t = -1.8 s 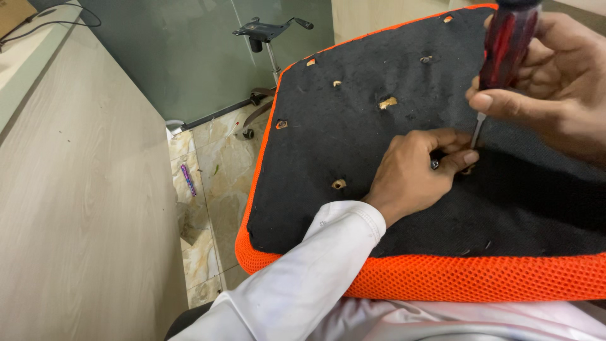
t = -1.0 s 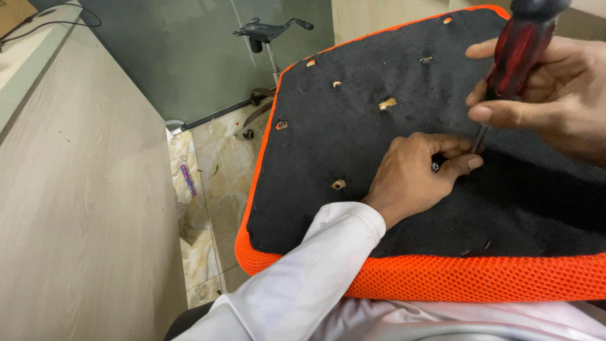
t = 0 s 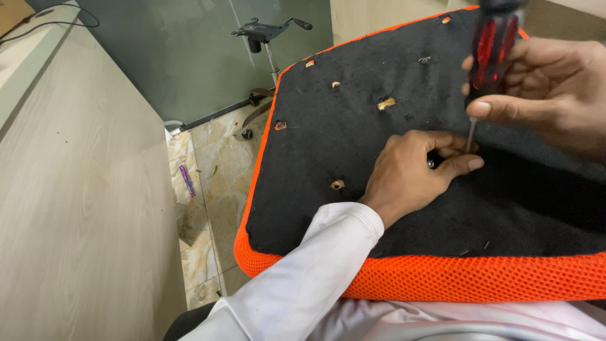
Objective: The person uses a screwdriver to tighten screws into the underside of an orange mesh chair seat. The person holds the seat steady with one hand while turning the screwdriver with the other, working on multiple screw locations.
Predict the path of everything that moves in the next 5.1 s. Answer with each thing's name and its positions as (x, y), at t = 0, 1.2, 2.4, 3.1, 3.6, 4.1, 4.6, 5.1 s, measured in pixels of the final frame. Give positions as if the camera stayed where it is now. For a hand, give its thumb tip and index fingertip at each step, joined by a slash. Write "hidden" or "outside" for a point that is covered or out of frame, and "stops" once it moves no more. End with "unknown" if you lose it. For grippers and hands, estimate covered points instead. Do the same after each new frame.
red and black screwdriver: (489, 64) (495, 74) (499, 79) stops
right hand: (479, 106)/(471, 76) (481, 98)/(476, 74) (481, 101)/(482, 80) (484, 106)/(480, 80) (482, 104)/(480, 82) (485, 106)/(480, 84) (489, 99)/(482, 70) (490, 105)/(481, 82)

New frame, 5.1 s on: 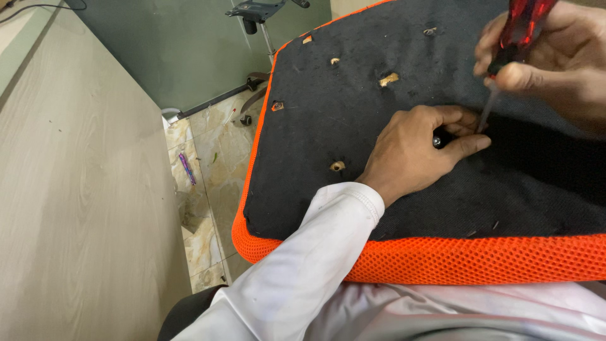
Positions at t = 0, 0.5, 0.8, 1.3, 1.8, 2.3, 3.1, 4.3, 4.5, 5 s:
red and black screwdriver: (512, 44) (509, 43) (514, 41) (511, 44) (515, 43) (513, 49) (499, 47) (513, 49) (513, 50) (501, 51)
right hand: (500, 75)/(490, 51) (508, 59)/(492, 40) (511, 57)/(487, 29) (501, 65)/(489, 35) (498, 68)/(493, 43) (494, 68)/(489, 48) (514, 55)/(490, 36) (518, 53)/(492, 33) (494, 77)/(487, 51) (508, 68)/(486, 38)

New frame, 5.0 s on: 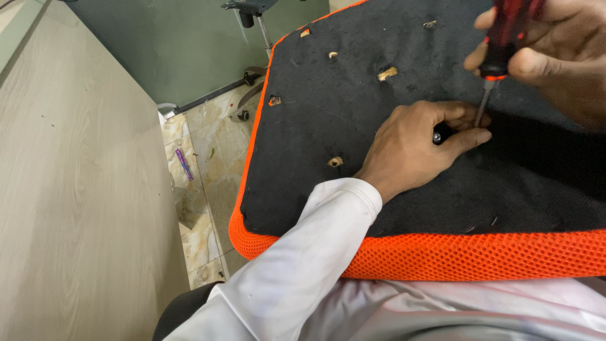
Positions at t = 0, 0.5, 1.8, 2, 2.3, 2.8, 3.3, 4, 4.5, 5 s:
red and black screwdriver: (502, 44) (505, 39) (505, 43) (516, 45) (506, 44) (500, 45) (510, 44) stops
right hand: (509, 61)/(487, 31) (527, 44)/(489, 23) (516, 56)/(492, 34) (501, 70)/(500, 46) (521, 46)/(494, 30) (511, 63)/(490, 40) (509, 58)/(490, 50) (516, 52)/(505, 32) (523, 57)/(497, 33) (491, 61)/(480, 32)

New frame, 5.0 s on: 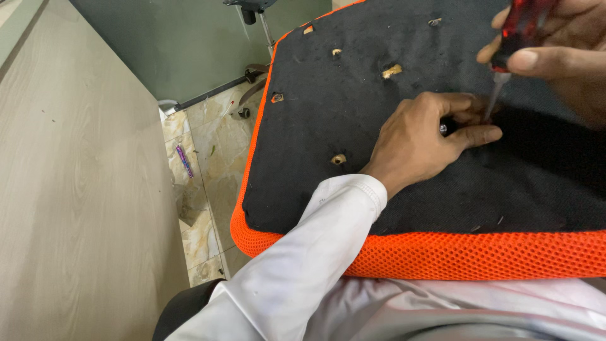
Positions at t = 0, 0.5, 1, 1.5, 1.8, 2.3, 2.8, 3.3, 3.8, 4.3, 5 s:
red and black screwdriver: (515, 40) (517, 35) (513, 40) (511, 39) (508, 39) (513, 42) (504, 44) (511, 41) (518, 43) (519, 46) (516, 41)
right hand: (494, 58)/(483, 29) (511, 52)/(502, 14) (507, 54)/(500, 45) (518, 50)/(502, 21) (521, 39)/(510, 10) (499, 67)/(494, 53) (511, 67)/(495, 49) (512, 62)/(501, 44) (502, 73)/(499, 58) (499, 73)/(494, 61) (508, 70)/(498, 60)

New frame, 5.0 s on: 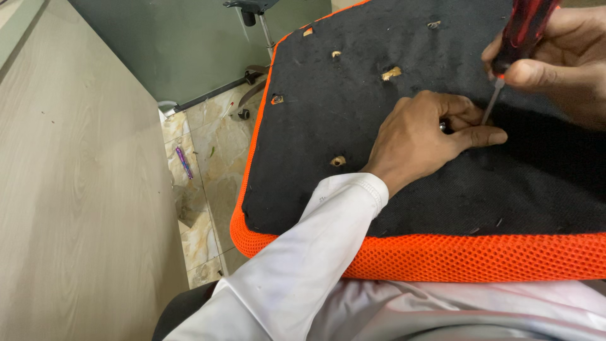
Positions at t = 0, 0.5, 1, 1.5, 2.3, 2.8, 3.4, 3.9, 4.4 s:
red and black screwdriver: (515, 44) (524, 54) (502, 50) (518, 46) (502, 45) (503, 49) (507, 49) (510, 51) (516, 47)
left hand: (506, 142)/(480, 131) (507, 145)/(479, 134) (502, 139)/(487, 130) (504, 139)/(492, 122) (501, 140)/(482, 130) (501, 137)/(481, 121) (502, 138)/(487, 123) (508, 141)/(490, 124) (506, 144)/(483, 126)
right hand: (507, 73)/(497, 62) (512, 90)/(496, 74) (516, 70)/(490, 57) (515, 71)/(498, 52) (517, 66)/(492, 55) (515, 71)/(489, 58) (513, 70)/(483, 58) (516, 72)/(494, 51) (511, 76)/(488, 61)

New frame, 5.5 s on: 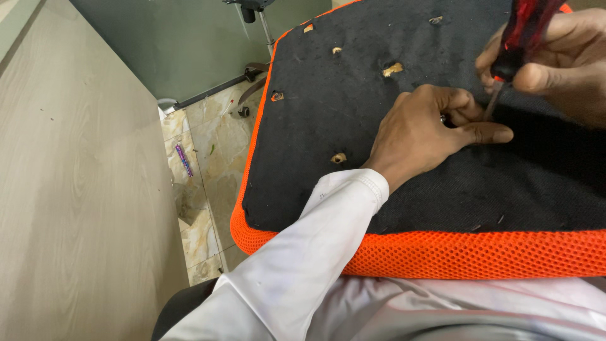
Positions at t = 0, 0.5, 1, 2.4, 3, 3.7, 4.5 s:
red and black screwdriver: (516, 45) (509, 45) (499, 46) (515, 45) (518, 45) (514, 43) (509, 46)
left hand: (507, 141)/(473, 138) (503, 138)/(468, 138) (503, 136)/(477, 134) (504, 139)/(476, 127) (506, 139)/(480, 123) (507, 138)/(483, 116) (504, 135)/(487, 126)
right hand: (508, 78)/(485, 61) (507, 78)/(480, 61) (511, 72)/(481, 63) (507, 70)/(486, 63) (510, 68)/(487, 56) (512, 68)/(492, 46) (527, 63)/(493, 53)

